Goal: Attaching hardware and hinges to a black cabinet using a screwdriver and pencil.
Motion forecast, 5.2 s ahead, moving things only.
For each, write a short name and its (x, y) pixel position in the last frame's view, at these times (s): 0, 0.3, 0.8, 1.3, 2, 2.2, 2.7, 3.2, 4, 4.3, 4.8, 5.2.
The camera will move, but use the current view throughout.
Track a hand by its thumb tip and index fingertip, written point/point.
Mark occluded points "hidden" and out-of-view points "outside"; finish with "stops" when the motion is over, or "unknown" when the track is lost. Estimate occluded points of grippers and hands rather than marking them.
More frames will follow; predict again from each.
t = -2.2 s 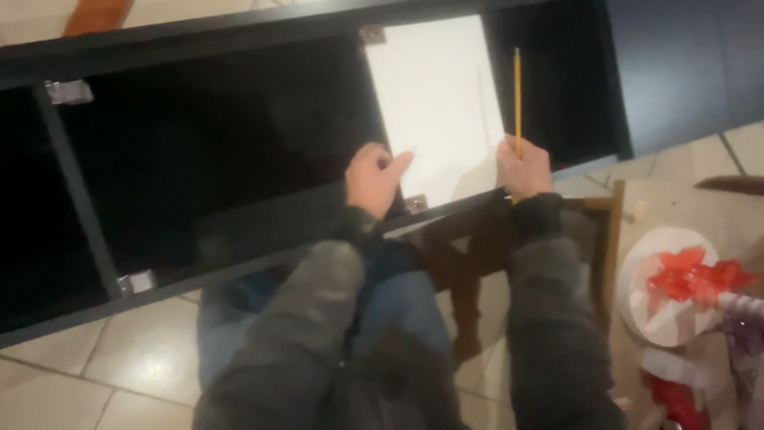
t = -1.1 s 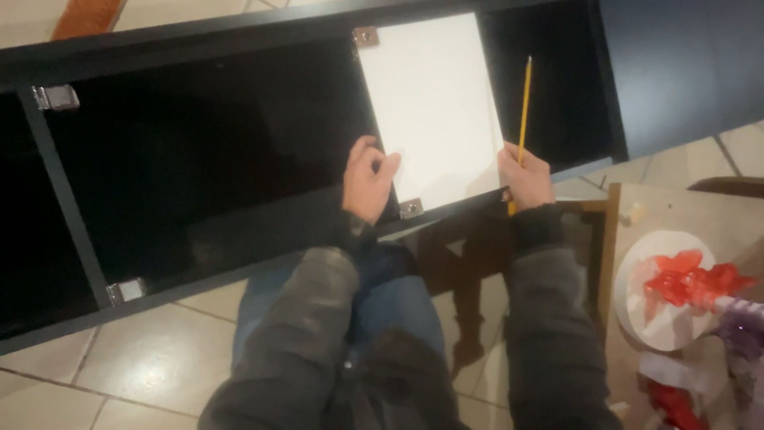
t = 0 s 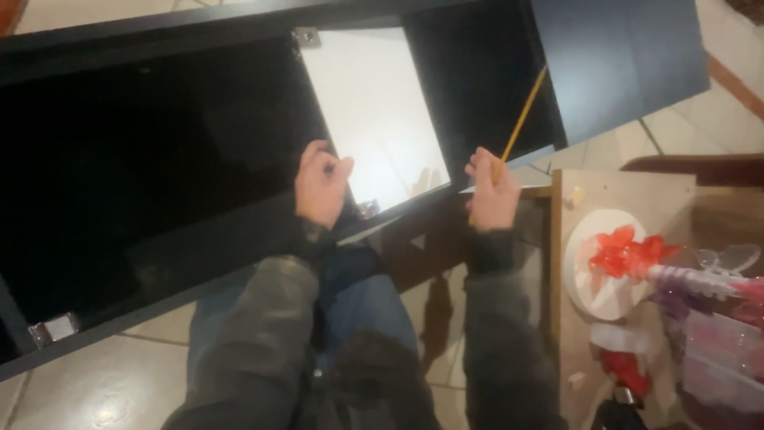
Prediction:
long yellow screwdriver: (510, 146) (445, 188) (448, 255) (440, 239) (444, 203) (439, 197) (440, 195) (452, 192) (444, 190) (451, 193) (446, 192) (440, 202)
left hand: (349, 161)/(340, 173) (348, 160)/(336, 170) (349, 158)/(340, 170) (351, 158)/(342, 172) (357, 158)/(347, 167) stops
right hand: (484, 159)/(478, 152) (444, 221)/(452, 210) (488, 284)/(483, 262) (477, 259)/(469, 245) (475, 205)/(495, 192) (480, 209)/(487, 178) (479, 203)/(478, 164) (497, 203)/(495, 174) (472, 184)/(489, 182) (477, 204)/(489, 175) (473, 187)/(486, 182) (466, 212)/(468, 192)

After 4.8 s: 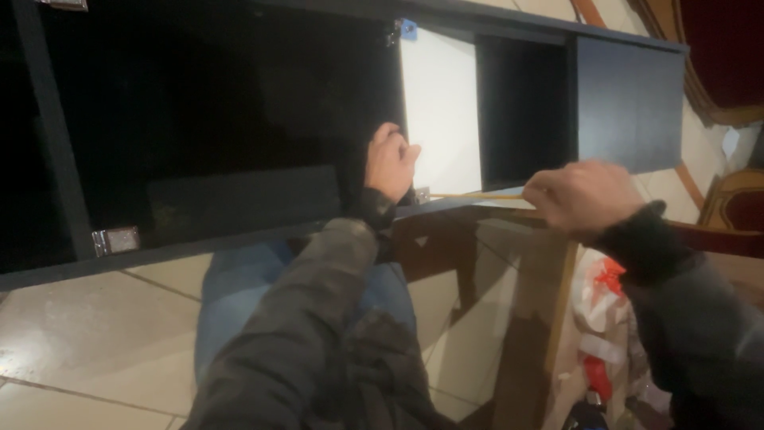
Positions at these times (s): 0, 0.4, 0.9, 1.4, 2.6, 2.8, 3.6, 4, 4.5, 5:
long yellow screwdriver: (501, 197) (498, 204) (493, 198) (507, 65) (490, 19) (488, 20) (469, 7) outside stops
left hand: (415, 149)/(407, 161) (416, 151)/(403, 157) (418, 148)/(407, 155) (413, 127)/(401, 130) (416, 93)/(397, 107) stops
right hand: (530, 197)/(537, 196) (522, 217)/(524, 201) (515, 205)/(530, 211) (537, 83)/(541, 83) (524, 25)/(516, 13) (526, 26)/(517, 12) (511, 17)/outside (563, 8)/outside outside (553, 3)/outside

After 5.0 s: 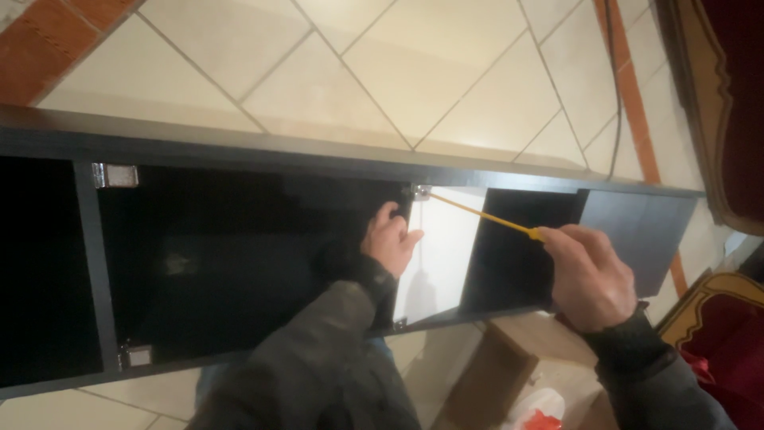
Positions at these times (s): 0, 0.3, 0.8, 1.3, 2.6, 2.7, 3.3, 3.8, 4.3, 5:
long yellow screwdriver: (501, 221) (501, 220) (499, 217) (499, 218) (497, 218) (498, 220) (489, 215) (527, 222) (522, 272) (572, 350)
white and tan cabinet door panel: (439, 253) (439, 252) (439, 253) (440, 255) (442, 255) (443, 254) (444, 253) (443, 250) (438, 249) (468, 220)
left hand: (420, 234)/(400, 242) (420, 235)/(401, 241) (419, 235)/(399, 244) (420, 235)/(401, 241) (420, 235)/(401, 242) (421, 236)/(401, 242) (421, 235)/(403, 241) (419, 237)/(401, 242) (378, 271)/(365, 277) (370, 381)/(362, 349)
right hand: (551, 250)/(546, 233) (556, 247)/(549, 231) (554, 237)/(556, 218) (543, 250)/(552, 213) (531, 236)/(533, 227) (530, 237)/(532, 228) (517, 230)/(511, 215) (526, 249)/(528, 241) (487, 287)/(492, 278) (515, 344)/(512, 329)

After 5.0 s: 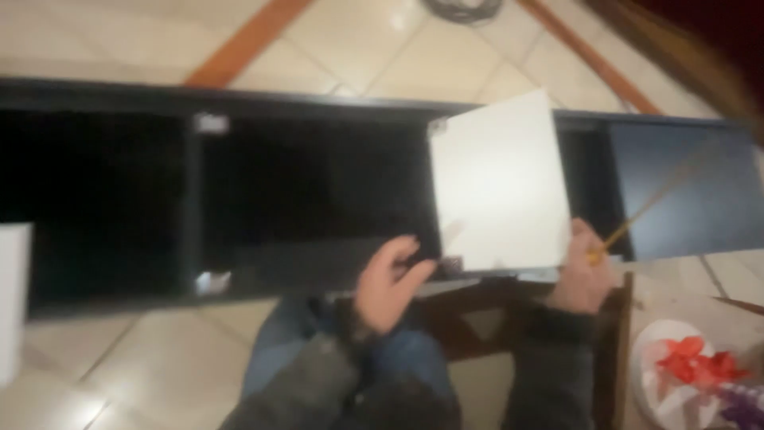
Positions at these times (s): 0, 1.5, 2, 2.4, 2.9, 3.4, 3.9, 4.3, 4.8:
long yellow screwdriver: (639, 213) outside outside outside outside outside outside outside outside
white and tan cabinet door panel: (500, 189) (545, 232) (512, 253) stops
left hand: (425, 267)/(413, 246) (688, 367)/(582, 320) outside/(480, 393) outside outside outside outside outside outside
right hand: (577, 234)/(569, 226) outside outside outside outside outside/(745, 286) outside/(755, 279) outside outside

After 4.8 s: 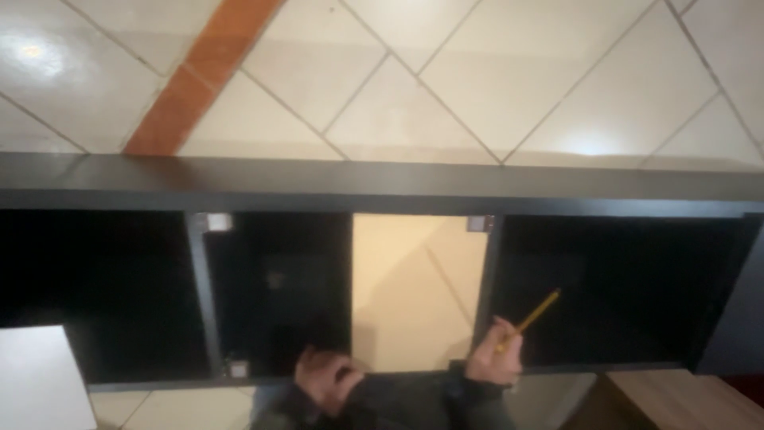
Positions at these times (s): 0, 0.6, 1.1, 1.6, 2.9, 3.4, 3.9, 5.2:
long yellow screwdriver: (529, 320) (517, 322) (520, 323) (563, 337) hidden (472, 333) (472, 335) (394, 311)
left hand: (358, 376)/(348, 369) (348, 385)/(347, 379) (358, 375)/(347, 363) (396, 355)/(381, 327) (347, 221)/(342, 209) (388, 275)/(391, 268) (371, 268)/(371, 262) (367, 312)/(369, 304)
right hand: (501, 330)/(499, 323) (487, 331)/(486, 324) (495, 329)/(495, 322) (530, 328)/(533, 321) (433, 362)/(439, 358) (473, 345)/(476, 343) (468, 334)/(484, 333) (376, 313)/(373, 305)

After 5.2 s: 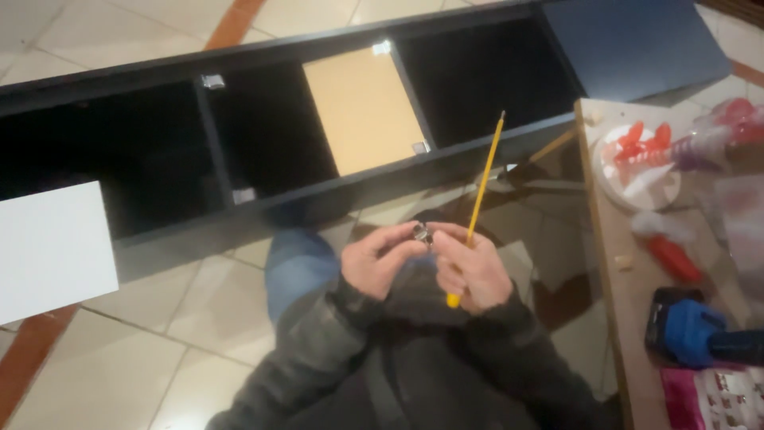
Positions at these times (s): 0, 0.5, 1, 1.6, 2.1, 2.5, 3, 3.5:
long yellow screwdriver: (477, 205) (462, 206) (451, 228) (447, 237) (456, 236) (498, 228) (575, 329) (555, 313)
small chrome metal clip: (423, 234) (406, 236) (396, 240) (391, 251) (395, 251) (437, 239) (520, 295) (514, 288)
small tan insert pad: hidden hidden hidden hidden hidden (413, 240) (518, 247) (620, 254)
left hand: (417, 246)/(415, 226) (400, 250)/(396, 229) (391, 256)/(398, 234) (385, 262)/(391, 244) (385, 258)/(390, 244) (405, 248)/(412, 240) (589, 253)/(605, 235) (584, 262)/(603, 235)
right hand: (440, 235)/(425, 230) (419, 246)/(406, 237) (408, 257)/(406, 231) (401, 265)/(401, 238) (403, 262)/(404, 241) (442, 251)/(445, 231) (517, 309)/(530, 288) (513, 302)/(527, 282)

